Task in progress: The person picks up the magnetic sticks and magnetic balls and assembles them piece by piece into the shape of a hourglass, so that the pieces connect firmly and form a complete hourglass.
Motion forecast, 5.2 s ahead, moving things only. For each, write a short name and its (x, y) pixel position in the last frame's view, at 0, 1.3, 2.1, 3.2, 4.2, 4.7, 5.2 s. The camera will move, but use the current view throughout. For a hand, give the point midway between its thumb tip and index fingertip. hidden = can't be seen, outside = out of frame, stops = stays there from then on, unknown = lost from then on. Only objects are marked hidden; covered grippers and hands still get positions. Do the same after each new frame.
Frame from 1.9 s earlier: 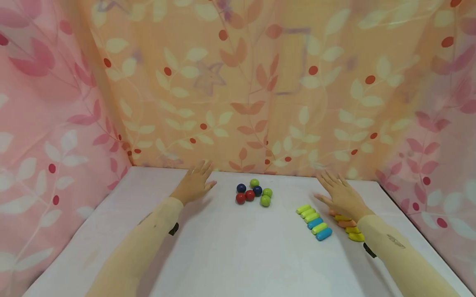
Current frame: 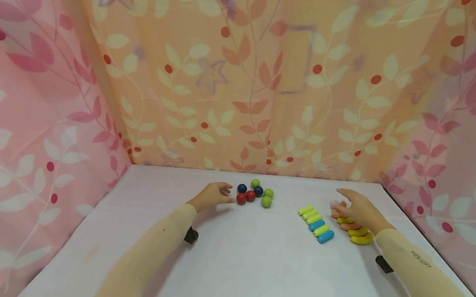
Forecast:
red magnetic ball: (241, 199) (241, 199) (242, 200) (243, 200) (236, 212) stops
pink curved magnetic stick: (336, 207) (336, 207) (336, 207) (329, 197) (271, 217) (260, 221) (257, 220)
left hand: (233, 196) (240, 197) (243, 200) (243, 201) (235, 211) stops
right hand: (335, 200) (344, 204) (337, 200) (326, 188) (263, 210) (252, 214) (249, 214)

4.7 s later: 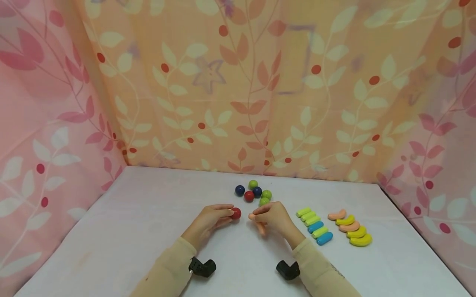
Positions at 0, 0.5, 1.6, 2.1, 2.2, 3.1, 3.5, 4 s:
red magnetic ball: (236, 214) (237, 212) (239, 216) (236, 214) (237, 215) (232, 228) stops
pink curved magnetic stick: (258, 224) (256, 222) (256, 222) (254, 220) (254, 221) (250, 224) (247, 224) (246, 222)
left hand: (232, 211) (233, 211) (238, 216) (235, 213) (235, 215) (238, 222) stops

